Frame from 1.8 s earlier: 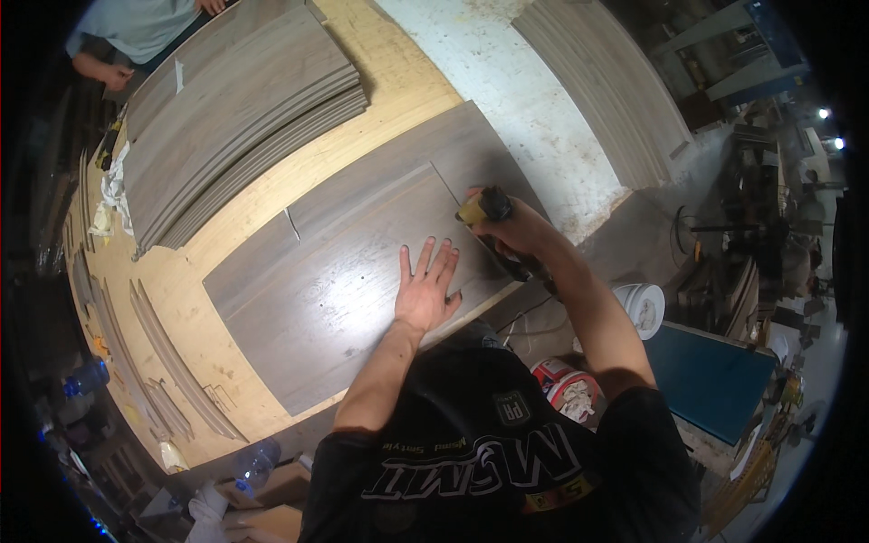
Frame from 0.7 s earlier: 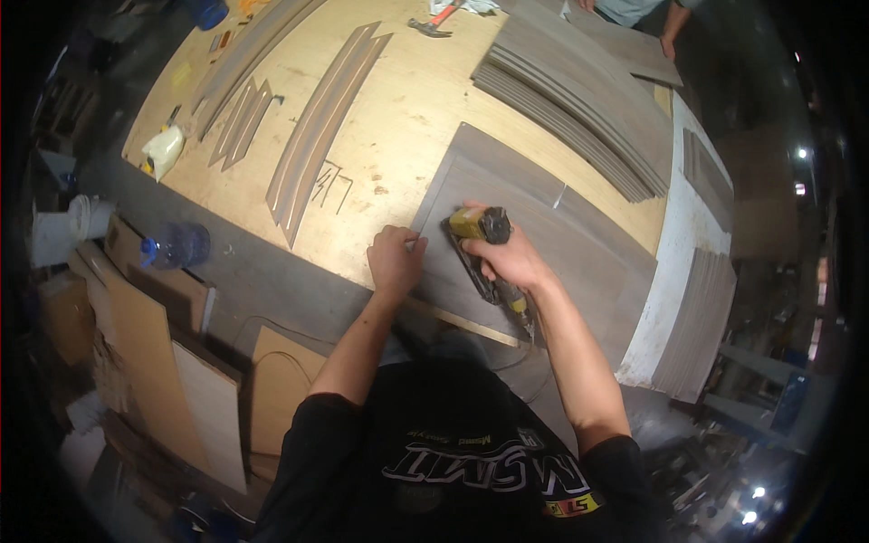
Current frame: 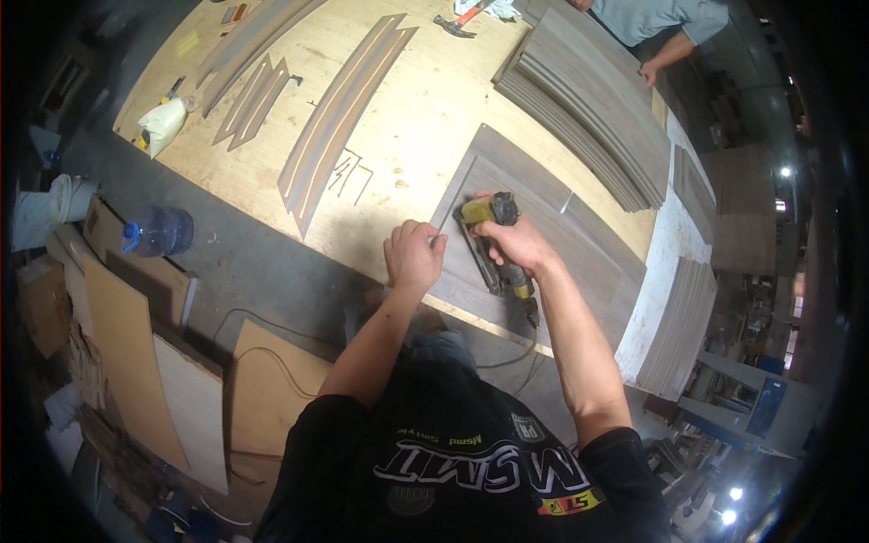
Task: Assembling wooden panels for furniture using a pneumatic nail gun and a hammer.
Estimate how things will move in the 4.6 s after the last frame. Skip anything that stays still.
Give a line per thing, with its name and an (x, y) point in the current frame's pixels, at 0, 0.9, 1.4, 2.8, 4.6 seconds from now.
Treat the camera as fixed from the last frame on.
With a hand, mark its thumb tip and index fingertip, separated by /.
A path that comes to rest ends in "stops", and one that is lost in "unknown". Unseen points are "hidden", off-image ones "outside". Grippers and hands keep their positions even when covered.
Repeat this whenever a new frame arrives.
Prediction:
yellow pneumatic nail gun: (496, 242) (549, 368) (547, 339) (594, 269) (625, 329)
left hand: (441, 238)/(435, 237) (496, 304)/(520, 275) (496, 312)/(519, 279) (546, 230)/(543, 221) (437, 156)/(431, 169)
right hand: (480, 230)/(478, 203) (542, 370)/(557, 340) (539, 341)/(551, 313) (589, 264)/(594, 241) (613, 301)/(608, 297)

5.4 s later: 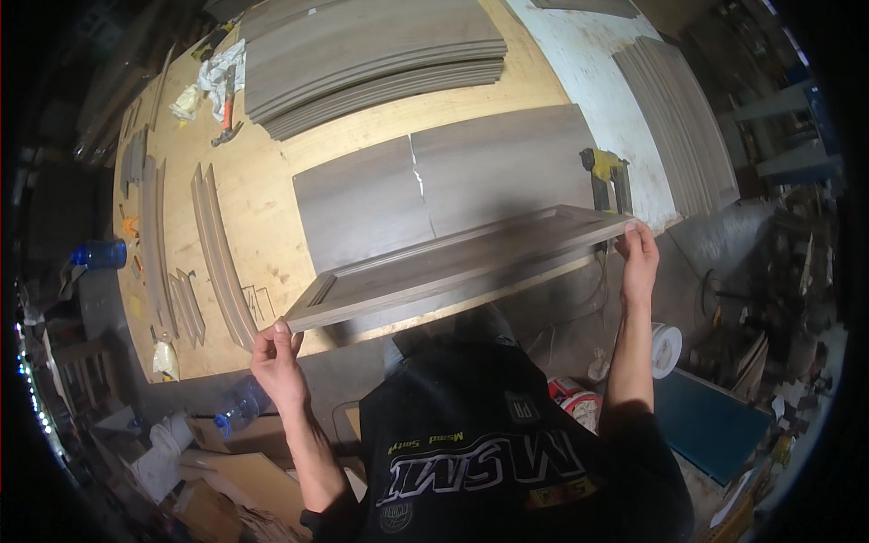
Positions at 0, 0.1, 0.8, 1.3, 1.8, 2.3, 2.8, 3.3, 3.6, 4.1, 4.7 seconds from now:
framed grey wooden door panel: (455, 265) (464, 270) (441, 256) (422, 253) (431, 248) (445, 264) (446, 242) stops
claw hammer with orange handle: (228, 114) (228, 114) (228, 114) (228, 114) (228, 114) (228, 114) (219, 123) (206, 136) (508, 269) (612, 304) (600, 283)
left hand: (276, 326)/(285, 329) (276, 330)/(285, 329) (320, 342)/(319, 342) (310, 333)/(307, 342) (321, 339)/(318, 344) (319, 306)/(317, 310) (234, 151)/(232, 139) (209, 181)/(210, 171) (422, 282)/(433, 280) (537, 285)/(558, 262) (530, 282)/(554, 261)
right hand: (628, 223)/(624, 216) (629, 239)/(622, 231) (567, 280)/(567, 271) (555, 278)/(554, 278) (557, 278)/(558, 276) (577, 270)/(577, 272) (561, 356)/(567, 352) (516, 270)/(530, 251) (485, 296)/(494, 245) (596, 314)/(587, 310) (591, 290)/(579, 289)

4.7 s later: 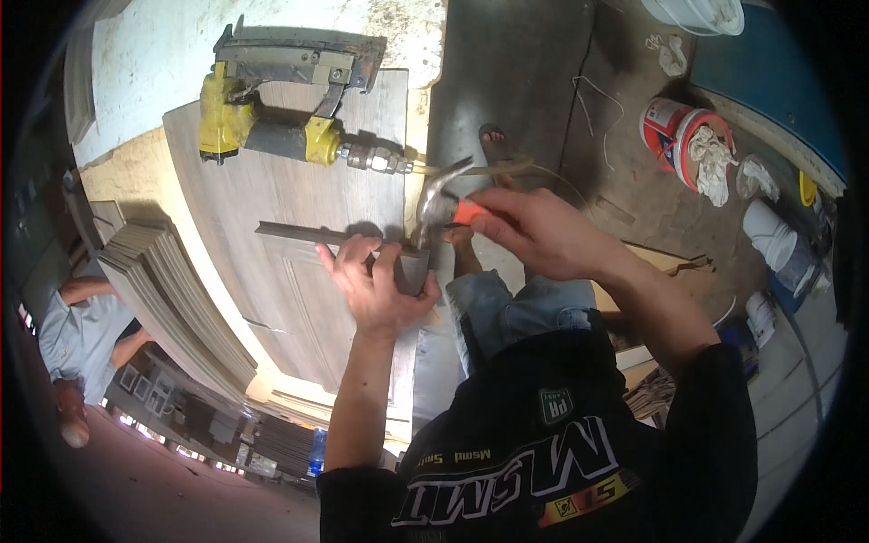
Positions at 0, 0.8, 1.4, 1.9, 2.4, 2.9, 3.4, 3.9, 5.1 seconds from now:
framed grey wooden door panel: (337, 315) (337, 315) (337, 315) (337, 315) (353, 322) (368, 305) (371, 305) (336, 384) (361, 321)
claw hammer with orange handle: (471, 213) (480, 237) (484, 234) (521, 202) (535, 212) (412, 254) (245, 224) stops
left hand: (422, 272)/(398, 244) (429, 287)/(409, 263) (430, 289)/(410, 271) (434, 283)/(431, 280) (283, 258)/(273, 235) (303, 302)/(293, 297) (347, 366)/(345, 363) (350, 429)/(343, 423) (406, 393)/(386, 397)
right hand: (478, 225)/(473, 215) (488, 242)/(486, 236) (485, 243)/(482, 235) (522, 213)/(513, 203) (540, 214)/(528, 211) (437, 263)/(419, 214) (325, 200)/(303, 173) (256, 252)/(266, 216) (309, 208)/(286, 175)

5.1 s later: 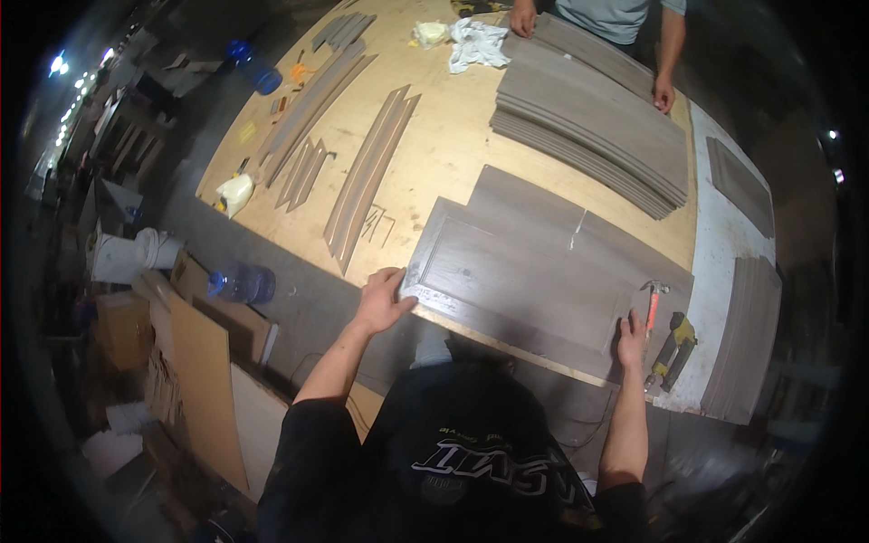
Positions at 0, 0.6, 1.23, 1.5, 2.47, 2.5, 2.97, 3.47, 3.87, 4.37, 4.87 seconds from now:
framed grey wooden door panel: (516, 292) (527, 295) (515, 285) (542, 293) (759, 355) (755, 352) (752, 345) stops
claw hammer with orange handle: (652, 312) (652, 312) (652, 312) (652, 312) (652, 312) (652, 312) (652, 312) (652, 312) (601, 291) (444, 146) (438, 129)
left hand: (407, 296)/(402, 265) (393, 298)/(399, 269) (401, 238)/(394, 234) (458, 206)/(440, 204) (742, 366)/(733, 366) (739, 368)/(729, 368) (655, 326)/(649, 330) (589, 331)/(585, 330) (560, 330)/(555, 321) (439, 188)/(435, 183) (545, 142)/(550, 113)
right hand: (622, 322)/(634, 311) (597, 382)/(608, 364) (599, 328)/(600, 331) (630, 356)/(618, 351) (735, 432)/(735, 424) (736, 430)/(736, 421) (724, 422)/(726, 432) (670, 361)/(680, 346) (581, 303)/(594, 286) (542, 307)/(549, 297) (569, 291)/(571, 286)

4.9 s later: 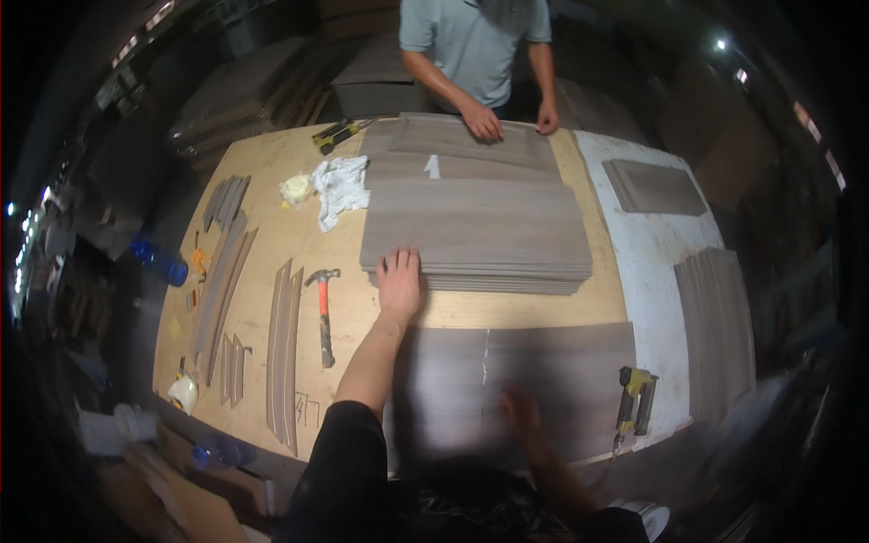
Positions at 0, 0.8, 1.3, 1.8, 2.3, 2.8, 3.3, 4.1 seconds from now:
plain grey wooden panel: (475, 225) (471, 411) (494, 409) (491, 416) stops
long mitered wooden trim strip: (292, 360) (292, 360) (292, 360) (292, 360) (301, 366) (313, 382) (504, 410) (518, 385)
left hand: (421, 282)/(416, 252) (428, 471)/(434, 463) (412, 462)/(409, 439) (329, 449)/(307, 437) (323, 440)/(297, 427) (336, 483)/(338, 468) (428, 438)/(444, 413) (452, 406)/(463, 380)
right hand: (501, 398)/(502, 391) (550, 424)/(542, 419) (587, 424)/(610, 410) (557, 427)/(578, 410) (359, 448)/(365, 427) (320, 419)/(323, 407) (494, 407)/(490, 403) (582, 375)/(587, 366)

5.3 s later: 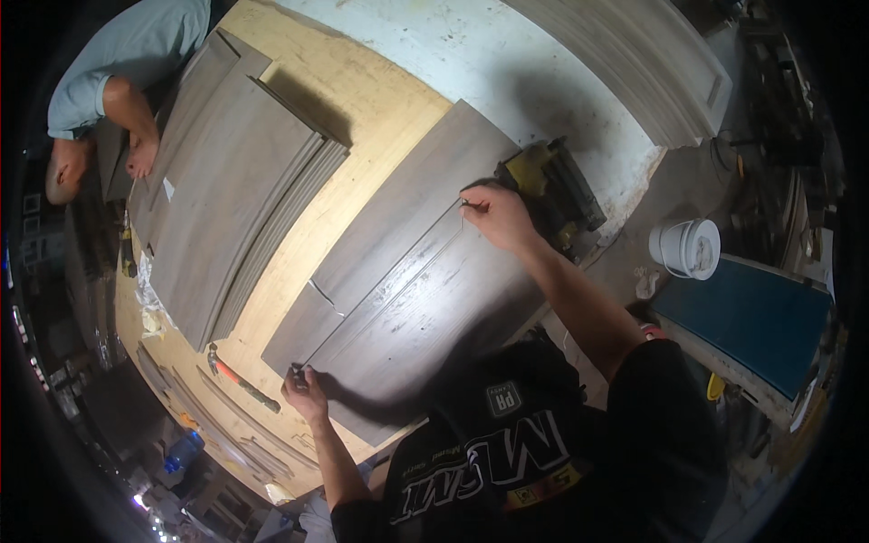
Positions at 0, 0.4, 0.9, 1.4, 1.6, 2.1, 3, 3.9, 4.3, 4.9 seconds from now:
long mitered wooden trim strip: (380, 285) (385, 293) (390, 301) (390, 300) (389, 302) (391, 305) (377, 312) (382, 282) stops
short mitered wooden trim strip: hidden hidden hidden hidden hidden hidden hidden (266, 460) (293, 437) (523, 294)
left hand: (311, 366)/(298, 362) (305, 377)/(297, 377) (304, 389)/(301, 384) (305, 387)/(304, 384) (308, 386)/(306, 383) (312, 384)/(309, 379) (310, 381)/(308, 378) (299, 461)/(291, 463) (325, 448)/(320, 440) (450, 357)/(443, 335)
right hand: (463, 210)/(464, 194) (467, 212)/(469, 199) (477, 218)/(478, 202) (480, 214)/(480, 198) (479, 213)/(479, 198) (490, 204)/(488, 189) (482, 198)/(477, 183) (487, 305)/(490, 279) (396, 411)/(384, 388) (506, 324)/(519, 288)

